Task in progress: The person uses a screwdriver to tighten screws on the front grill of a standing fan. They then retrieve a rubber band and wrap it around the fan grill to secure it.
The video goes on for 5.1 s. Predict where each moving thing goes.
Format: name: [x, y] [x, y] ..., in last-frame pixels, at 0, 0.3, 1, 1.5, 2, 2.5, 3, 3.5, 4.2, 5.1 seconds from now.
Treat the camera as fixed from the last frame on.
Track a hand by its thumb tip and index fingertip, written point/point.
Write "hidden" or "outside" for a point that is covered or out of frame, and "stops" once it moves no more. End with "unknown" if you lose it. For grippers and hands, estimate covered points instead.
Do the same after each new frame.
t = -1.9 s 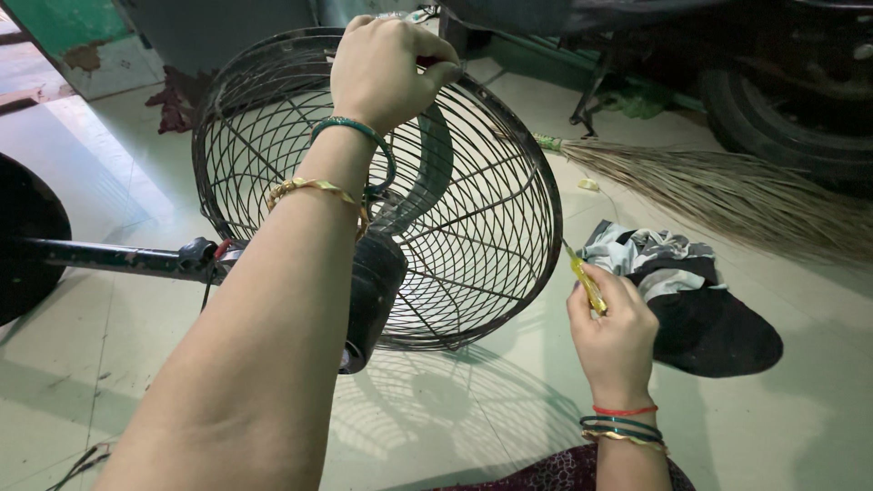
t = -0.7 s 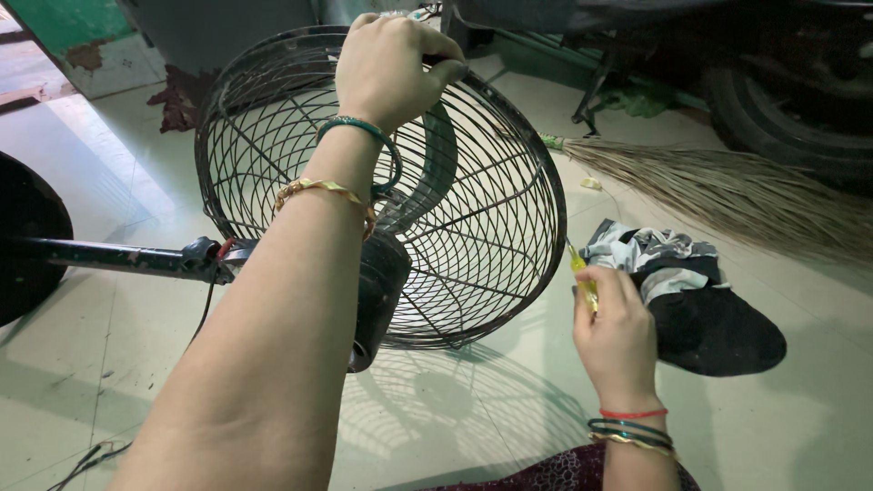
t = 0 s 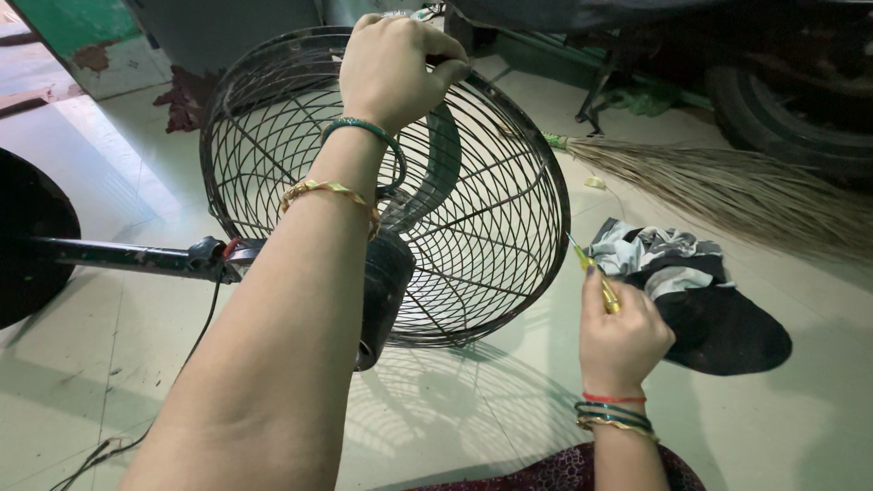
yellow-handled screwdriver: [593, 273] [595, 273] [591, 274] [593, 273] [588, 269] [585, 263] [581, 248] [587, 251] [582, 255] [582, 264]
left hand: [463, 70]/[459, 63] [464, 73]/[459, 64] [465, 72]/[457, 64] [467, 73]/[459, 65] [465, 73]/[462, 65] [466, 71]/[463, 63] [465, 73]/[462, 62] [464, 73]/[467, 65] [469, 73]/[469, 65] [473, 74]/[477, 62]
right hand: [593, 271]/[606, 281] [592, 277]/[607, 270] [591, 281]/[602, 270] [590, 279]/[602, 272] [587, 274]/[595, 273] [586, 269]/[590, 269] [580, 257]/[588, 248] [584, 258]/[592, 250] [583, 266]/[592, 254] [585, 272]/[591, 269]

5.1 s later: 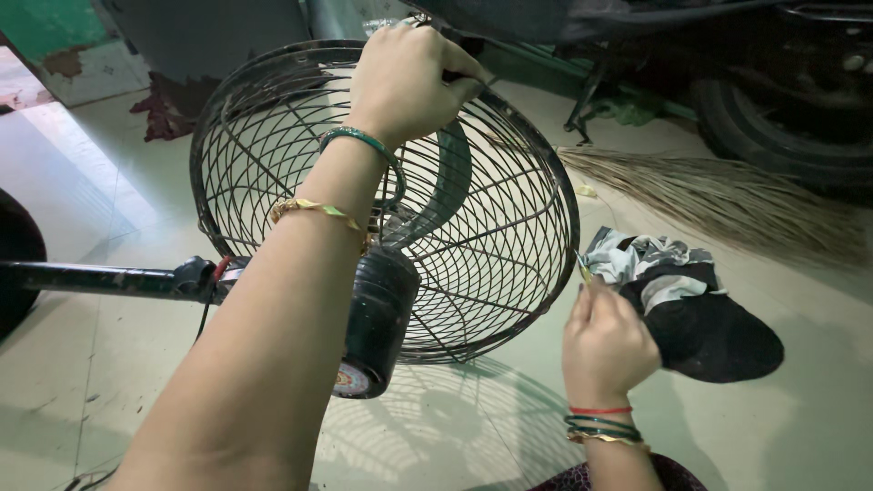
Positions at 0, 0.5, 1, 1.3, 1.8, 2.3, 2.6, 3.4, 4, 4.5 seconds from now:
yellow-handled screwdriver: [587, 276] [589, 279] [585, 279] [583, 286] [601, 296] [599, 296] [592, 296] [592, 297] [581, 289] [586, 294]
right hand: [589, 284]/[595, 281] [593, 284]/[601, 282] [590, 289]/[593, 287] [590, 293]/[574, 304] [600, 305]/[608, 287] [594, 301]/[605, 291] [587, 301]/[599, 297] [586, 303]/[599, 297] [572, 295]/[583, 290] [582, 303]/[592, 298]

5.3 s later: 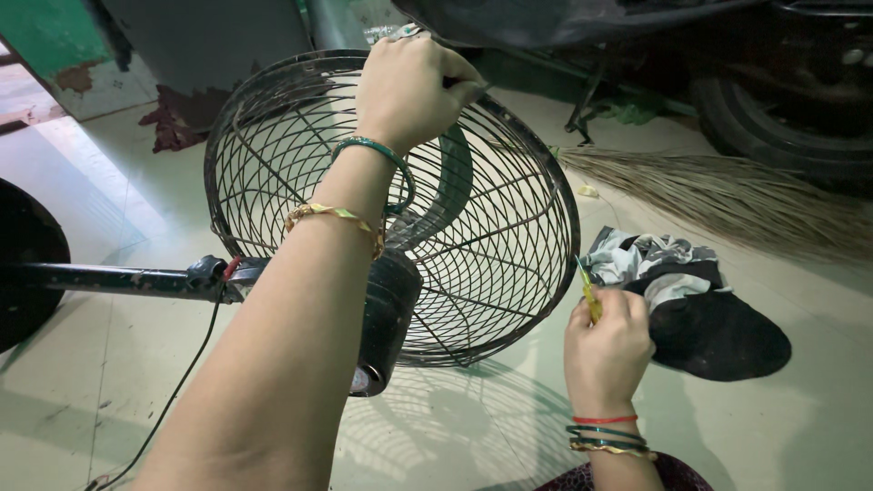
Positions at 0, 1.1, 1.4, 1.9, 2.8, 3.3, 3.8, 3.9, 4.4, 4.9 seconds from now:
yellow-handled screwdriver: [589, 293] [587, 285] [586, 288] [584, 291] [579, 286] [579, 281] [579, 282] [579, 283] [598, 314] [599, 296]
right hand: [586, 303]/[595, 293] [581, 291]/[591, 281] [579, 289]/[592, 281] [575, 294]/[581, 284] [572, 286]/[575, 303] [576, 287]/[568, 309] [579, 286]/[571, 307] [579, 285]/[570, 305] [606, 299]/[580, 311] [598, 302]/[609, 287]

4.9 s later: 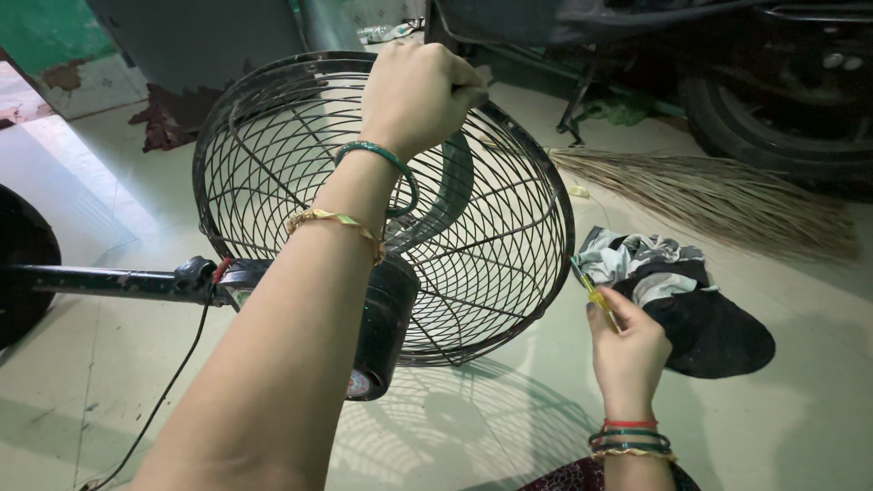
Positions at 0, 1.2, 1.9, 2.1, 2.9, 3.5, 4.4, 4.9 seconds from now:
yellow-handled screwdriver: [596, 296] [579, 287] [619, 302] [617, 284] [602, 266] [587, 253] [595, 260] [602, 268]
left hand: [480, 96]/[476, 90] [479, 96]/[479, 90] [480, 95]/[477, 88] [478, 93]/[476, 87] [479, 99]/[480, 93] [456, 115]/[449, 114] [467, 130]/[465, 129] [457, 118]/[457, 114]
right hand: [594, 303]/[605, 287] [581, 296]/[574, 308] [616, 302]/[608, 296] [591, 275]/[599, 269] [576, 261]/[570, 252] [568, 262]/[559, 258] [576, 266]/[565, 267] [575, 276]/[567, 266]

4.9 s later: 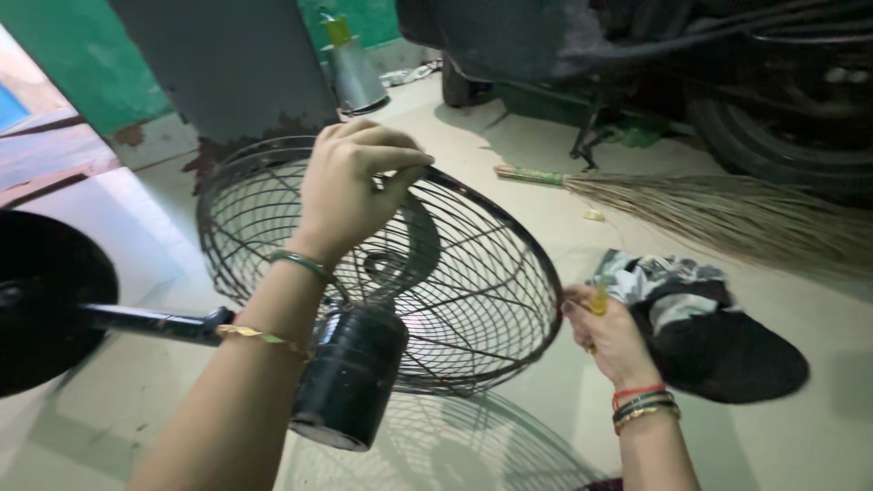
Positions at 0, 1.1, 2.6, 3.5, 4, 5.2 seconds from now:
yellow-handled screwdriver: [599, 299] [580, 301] [592, 311] [581, 314] stops
left hand: [421, 167]/[422, 163] [429, 129]/[408, 136] [415, 178]/[355, 113] stops
right hand: [571, 307]/[564, 297] [558, 291]/[554, 294] [600, 326]/[604, 309] [582, 323]/[587, 304] [563, 332]/[578, 318] [574, 320]/[579, 306]

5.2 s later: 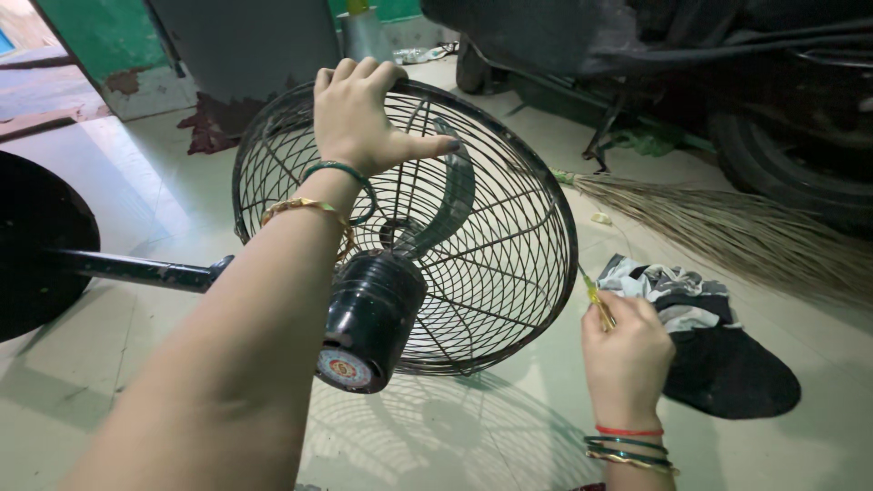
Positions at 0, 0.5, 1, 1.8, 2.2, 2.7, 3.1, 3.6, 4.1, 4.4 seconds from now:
right hand: [596, 304]/[602, 291] [587, 308]/[593, 290] [586, 303]/[599, 305] [590, 309]/[596, 295] [583, 307]/[589, 296] [574, 308]/[582, 286] [581, 297]/[590, 290] [579, 300]/[591, 288] [593, 300]/[591, 288] [590, 299]/[596, 289]

